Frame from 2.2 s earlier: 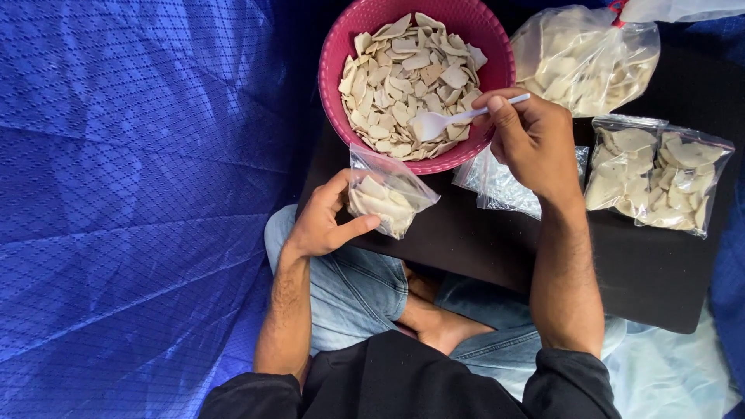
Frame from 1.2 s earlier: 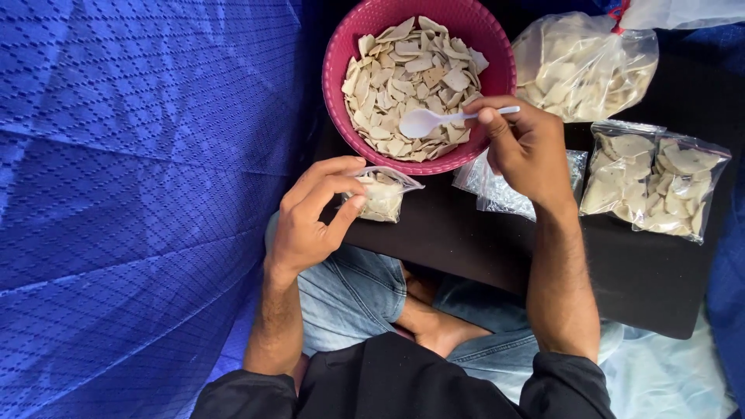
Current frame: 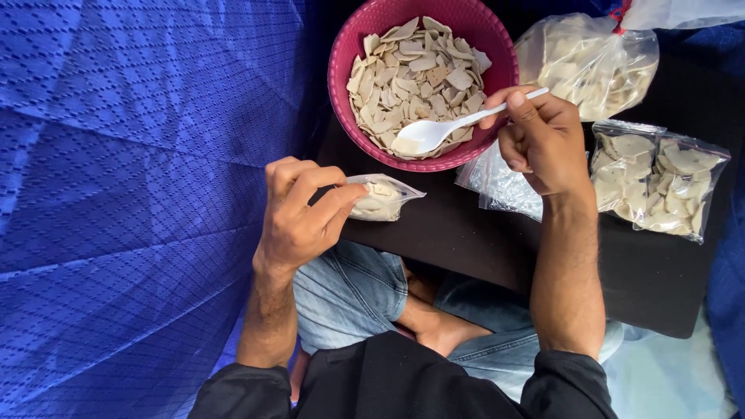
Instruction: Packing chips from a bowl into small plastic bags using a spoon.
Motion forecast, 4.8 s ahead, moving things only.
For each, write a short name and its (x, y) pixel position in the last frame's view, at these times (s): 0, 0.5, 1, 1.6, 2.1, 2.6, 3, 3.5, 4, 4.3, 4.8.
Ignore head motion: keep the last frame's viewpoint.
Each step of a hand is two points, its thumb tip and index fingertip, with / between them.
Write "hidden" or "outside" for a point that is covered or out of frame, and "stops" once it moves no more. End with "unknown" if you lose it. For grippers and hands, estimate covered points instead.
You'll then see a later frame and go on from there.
white plastic spoon: (463, 121) (447, 152) (473, 99) (461, 100) (482, 96) (490, 84) (454, 101) (453, 107) (468, 94) (486, 105) (480, 90)
small clear zip bag partly filled with chips: (380, 197) (383, 189) (378, 181) (381, 178) (383, 178) stops
left hand: (360, 188)/(363, 191) (373, 180)/(372, 175) (367, 178)/(358, 172) (368, 185)/(361, 179) (373, 176)/(370, 172) (378, 169)/(376, 166) (377, 168)/(377, 166) (375, 171)/(376, 166) (376, 171)/(377, 167) (379, 171)/(380, 167) (377, 164)/(381, 167)
right hand: (519, 93)/(495, 102) (491, 157)/(475, 152) (494, 93)/(487, 92) (489, 94)/(478, 92) (540, 81)/(513, 82) (531, 79)/(509, 79) (474, 101)/(464, 98) (472, 105)/(460, 98) (510, 86)/(488, 86) (554, 86)/(517, 94) (523, 101)/(495, 96)

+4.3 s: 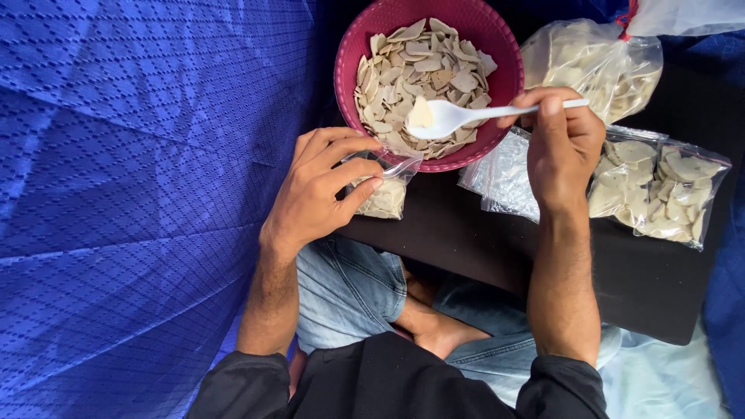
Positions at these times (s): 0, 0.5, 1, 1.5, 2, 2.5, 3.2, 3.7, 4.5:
white plastic spoon: (487, 113) (480, 98) (427, 123) (489, 81) (509, 81) (501, 79) (516, 67) (522, 84) (494, 78)
small clear zip bag partly filled with chips: (385, 187) (389, 185) (427, 171) (456, 137) (462, 153) (457, 155) (456, 200) (407, 203) (420, 200)
left hand: (380, 177)/(381, 173) (379, 170)/(382, 172) (427, 177)/(403, 123) (460, 184)/(451, 158) (478, 187)/(477, 157) (444, 160)/(466, 138) (468, 231)/(461, 189) (410, 222)/(408, 191) (416, 185)/(419, 179)
right hand: (553, 96)/(517, 103) (523, 110)/(495, 105) (451, 168)/(455, 162) (507, 153)/(510, 114) (538, 130)/(525, 108) (529, 144)/(518, 111) (538, 114)/(527, 95) (528, 96)/(521, 84) (510, 70)/(513, 67)

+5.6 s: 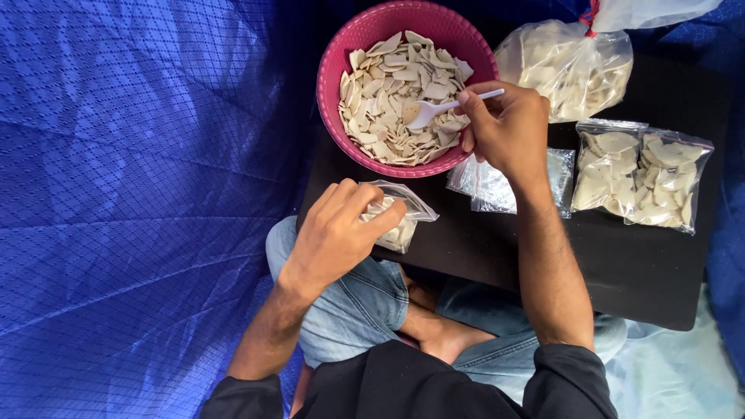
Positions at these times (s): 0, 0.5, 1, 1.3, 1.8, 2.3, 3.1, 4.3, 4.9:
white plastic spoon: (449, 106) (454, 106) (442, 110) (443, 112) (455, 130) (463, 88) (444, 116) (472, 94) (546, 132)
small clear zip bag partly filled with chips: (395, 216) (387, 200) (384, 196) (383, 196) (379, 200) (379, 195) (371, 192) (394, 196) (515, 162)
left hand: (389, 203)/(400, 206) (388, 195)/(389, 188) (380, 194)/(379, 188) (380, 193)/(379, 189) (382, 186)/(373, 163) (372, 198)/(372, 188) (363, 193)/(365, 186) (377, 189)/(366, 181) (504, 229)/(495, 173)
right hand: (468, 97)/(460, 97) (484, 91)/(478, 97) (462, 102)/(456, 102) (467, 99)/(458, 103) (492, 113)/(486, 113) (480, 84)/(479, 80) (466, 99)/(460, 109) (449, 160)/(446, 128) (487, 211)/(516, 180)

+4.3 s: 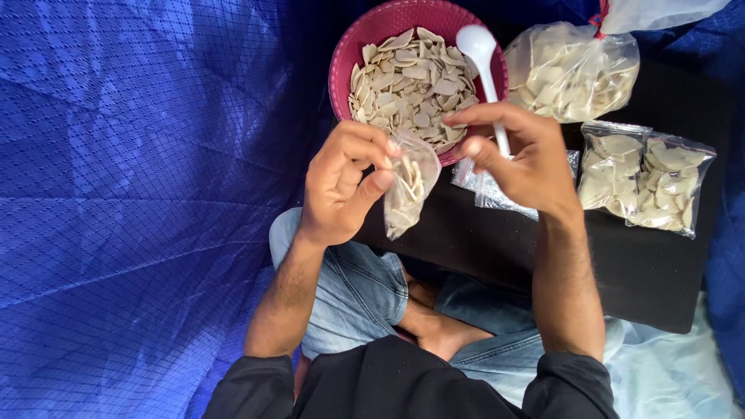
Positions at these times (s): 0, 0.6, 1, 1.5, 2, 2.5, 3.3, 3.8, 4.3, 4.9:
white plastic spoon: (488, 86) (560, 127) (580, 182) (566, 198) (604, 210) (578, 222) (566, 222) (567, 217) (563, 220) (559, 224)
small clear zip bag partly filled with chips: (407, 184) (527, 156) (546, 198) (510, 197) (513, 217) (507, 220) (500, 223) (497, 220) (492, 220) (498, 225)
left hand: (391, 176)/(381, 168) (515, 222)/(507, 167) (523, 236)/(528, 197) (503, 223)/(501, 188) (496, 213)/(498, 201) (502, 240)/(503, 207) (501, 256)/(508, 231) (494, 243)/(498, 220) (499, 247)/(501, 214) (508, 253)/(512, 217)
right hand: (462, 152)/(460, 120) (498, 205)/(527, 175) (522, 231)/(544, 220) (515, 231)/(535, 211) (539, 236)/(566, 209) (526, 246)/(561, 219) (531, 244)/(542, 230) (527, 243)/(539, 233) (527, 247)/(536, 234) (513, 247)/(529, 233)

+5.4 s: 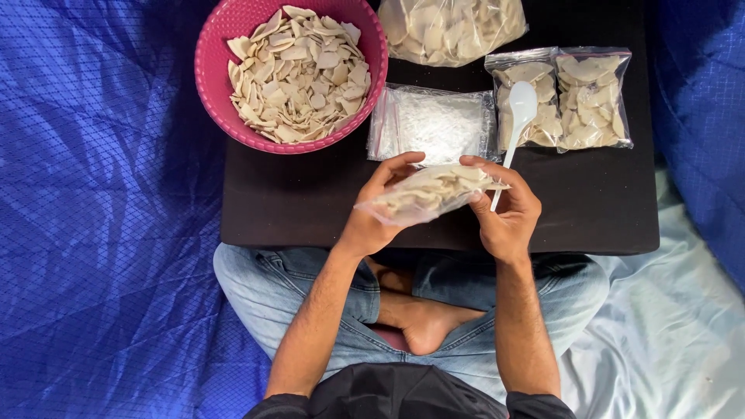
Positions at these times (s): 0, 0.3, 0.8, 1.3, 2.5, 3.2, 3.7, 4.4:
white plastic spoon: (512, 142) (500, 144) (518, 148) (482, 158) (424, 95) (254, 62) (230, 60) (234, 79)
small clear zip bag partly filled with chips: (428, 193) (425, 217) (429, 195) (416, 179) (351, 201) (248, 215) (212, 209) (212, 205)
left hand: (429, 212)/(417, 153) (405, 186)/(430, 160) (412, 201)/(419, 166) (402, 193)/(404, 158) (360, 242)/(356, 188) (217, 232)/(229, 212) (194, 248)/(202, 200) (186, 233)/(197, 189)
right hand: (467, 192)/(474, 169) (459, 200)/(460, 172) (468, 185)/(486, 148) (469, 238)/(465, 195) (397, 181)/(397, 157) (258, 48)/(259, 53) (232, 47)/(238, 50) (237, 57)/(245, 69)

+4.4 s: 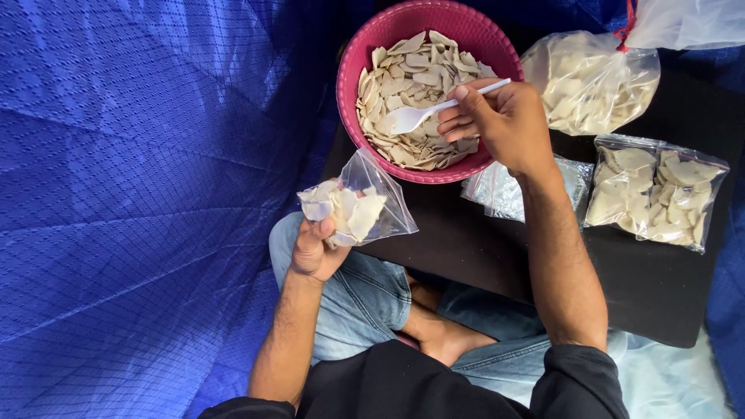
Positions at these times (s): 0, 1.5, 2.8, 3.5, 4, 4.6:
white plastic spoon: (440, 107) (428, 110) (527, 129) (459, 108) (453, 104) (485, 114)
small clear zip bag partly filled with chips: (355, 206) (338, 196) (376, 198) (348, 196) (346, 196) (359, 182)
left hand: (331, 228)/(339, 183) (314, 210)/(310, 179) (350, 217)/(356, 175) (319, 219)/(326, 178) (319, 217)/(322, 175) (333, 199)/(337, 166)
right hand: (460, 93)/(452, 101) (454, 95)/(442, 101) (559, 131)/(552, 122) (469, 100)/(469, 104) (469, 93)/(464, 97) (524, 98)/(510, 99)

